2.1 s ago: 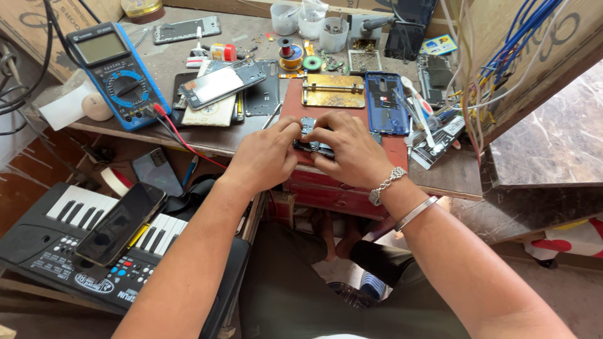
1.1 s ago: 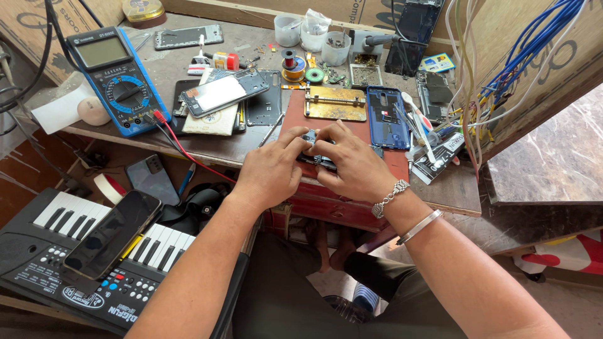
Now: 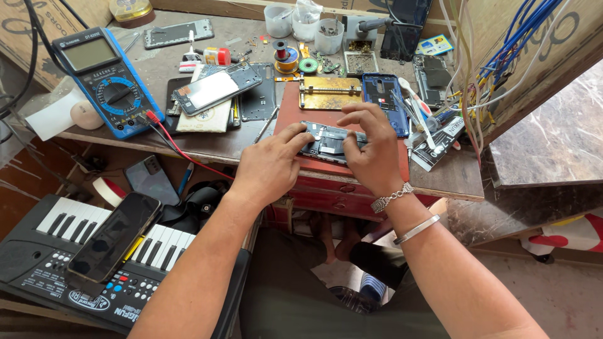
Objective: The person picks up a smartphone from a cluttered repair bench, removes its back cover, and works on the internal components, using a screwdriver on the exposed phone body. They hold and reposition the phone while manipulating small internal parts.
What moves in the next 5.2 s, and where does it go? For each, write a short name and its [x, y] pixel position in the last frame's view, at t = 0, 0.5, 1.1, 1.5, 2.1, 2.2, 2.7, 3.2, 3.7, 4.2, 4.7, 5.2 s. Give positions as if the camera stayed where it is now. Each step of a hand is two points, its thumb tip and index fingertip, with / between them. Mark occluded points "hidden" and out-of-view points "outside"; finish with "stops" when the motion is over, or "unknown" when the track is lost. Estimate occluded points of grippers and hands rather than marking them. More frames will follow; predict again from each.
silver precision screwdriver with pink cap: hidden hidden hidden hidden hidden hidden hidden hidden [427, 148] [438, 160] [431, 199] [383, 130]
right hand: [353, 134]/[344, 124] [339, 139]/[323, 123] [340, 135]/[328, 125] [337, 137]/[326, 132] [336, 141]/[326, 129] [340, 137]/[327, 123] [401, 139]/[395, 140] [410, 156]/[411, 150] [421, 156]/[429, 143] [453, 165]/[448, 156] [458, 210]/[416, 185] [367, 162]/[405, 93]

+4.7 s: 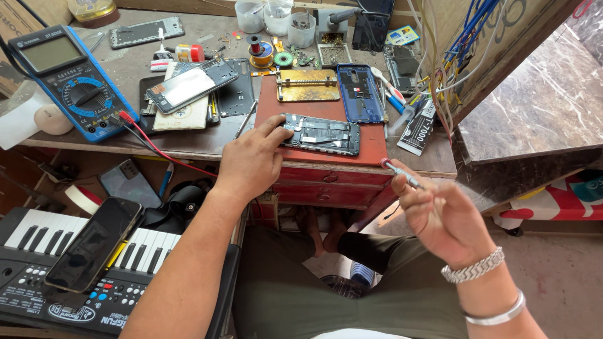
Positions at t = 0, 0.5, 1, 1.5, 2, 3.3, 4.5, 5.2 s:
silver precision screwdriver with pink cap: [408, 179] [359, 116] [326, 87] [316, 98] [314, 102] [308, 107] [298, 70] [292, 89]
right hand: [433, 186]/[393, 168] [347, 148]/[377, 79] [318, 112]/[337, 47] [312, 122]/[330, 61] [309, 125]/[326, 64] [306, 97]/[316, 76] [294, 82]/[302, 24] [289, 107]/[287, 58]

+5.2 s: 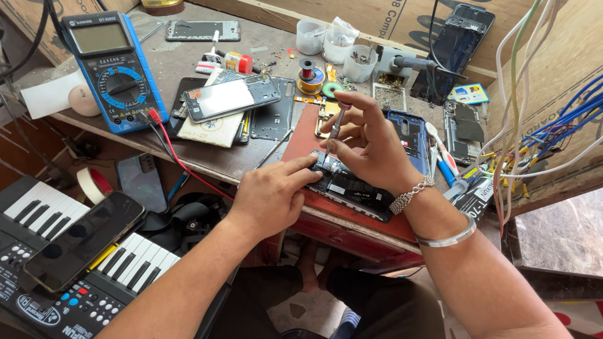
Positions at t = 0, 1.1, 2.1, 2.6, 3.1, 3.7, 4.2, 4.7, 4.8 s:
silver precision screwdriver with pink cap: [335, 129] [330, 140] [338, 141] [347, 110] [339, 119] [336, 122] [338, 129] stops
right hand: [327, 146]/[339, 95] [334, 141]/[334, 110] [342, 126]/[351, 111] [338, 127]/[362, 70] [333, 134]/[350, 78] [331, 139]/[345, 81] [341, 118]/[353, 98] [348, 117]/[354, 97] [346, 116]/[357, 99]

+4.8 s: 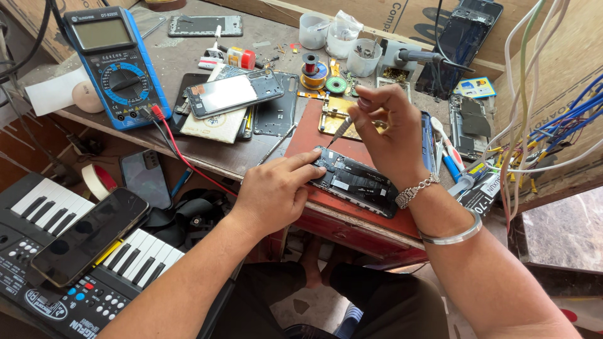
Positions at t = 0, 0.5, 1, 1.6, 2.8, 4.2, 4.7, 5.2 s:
right hand: [350, 111]/[361, 94] [350, 112]/[357, 93] [348, 110]/[359, 93] [335, 128]/[354, 74] [335, 114]/[349, 91] [341, 111]/[353, 90] [329, 135]/[346, 77] [326, 139]/[341, 82]

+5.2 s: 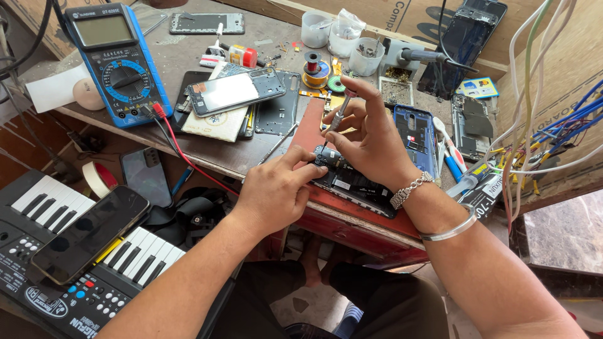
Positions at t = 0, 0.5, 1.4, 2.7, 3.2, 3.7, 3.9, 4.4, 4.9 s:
silver precision screwdriver with pink cap: [336, 121] [336, 121] [335, 133] [328, 132] [324, 135] [333, 145] [328, 144] [325, 134] [335, 132]
left hand: [303, 187]/[322, 173] [304, 186]/[322, 172] [304, 186]/[322, 173] [296, 183]/[301, 176] [297, 183]/[302, 177] [298, 182]/[302, 176] [297, 182]/[302, 176] [297, 183]/[301, 178] [295, 183]/[303, 172]
right hand: [327, 138]/[343, 81] [328, 138]/[342, 81] [339, 123]/[349, 98] [324, 150]/[334, 93] [327, 147]/[328, 102] [335, 132]/[343, 113] [334, 132]/[340, 112] [325, 148]/[331, 100] [329, 148]/[338, 93]

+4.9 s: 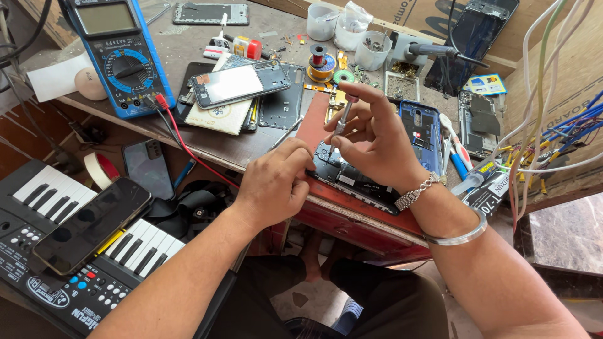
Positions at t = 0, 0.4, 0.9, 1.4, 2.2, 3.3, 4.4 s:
silver precision screwdriver with pink cap: [340, 127] [337, 131] [342, 143] [340, 140] [349, 127] [350, 136] [331, 136]
left hand: [299, 178]/[307, 167] [299, 178]/[307, 169] [299, 177]/[307, 169] [299, 178]/[309, 163] [298, 177]/[310, 165] [299, 178]/[309, 166] [294, 175]/[301, 139]
right hand: [334, 143]/[344, 86] [332, 147]/[339, 91] [343, 124]/[352, 104] [344, 127]/[353, 107] [344, 139]/[347, 86] [338, 150]/[347, 110] [327, 149]/[339, 106]

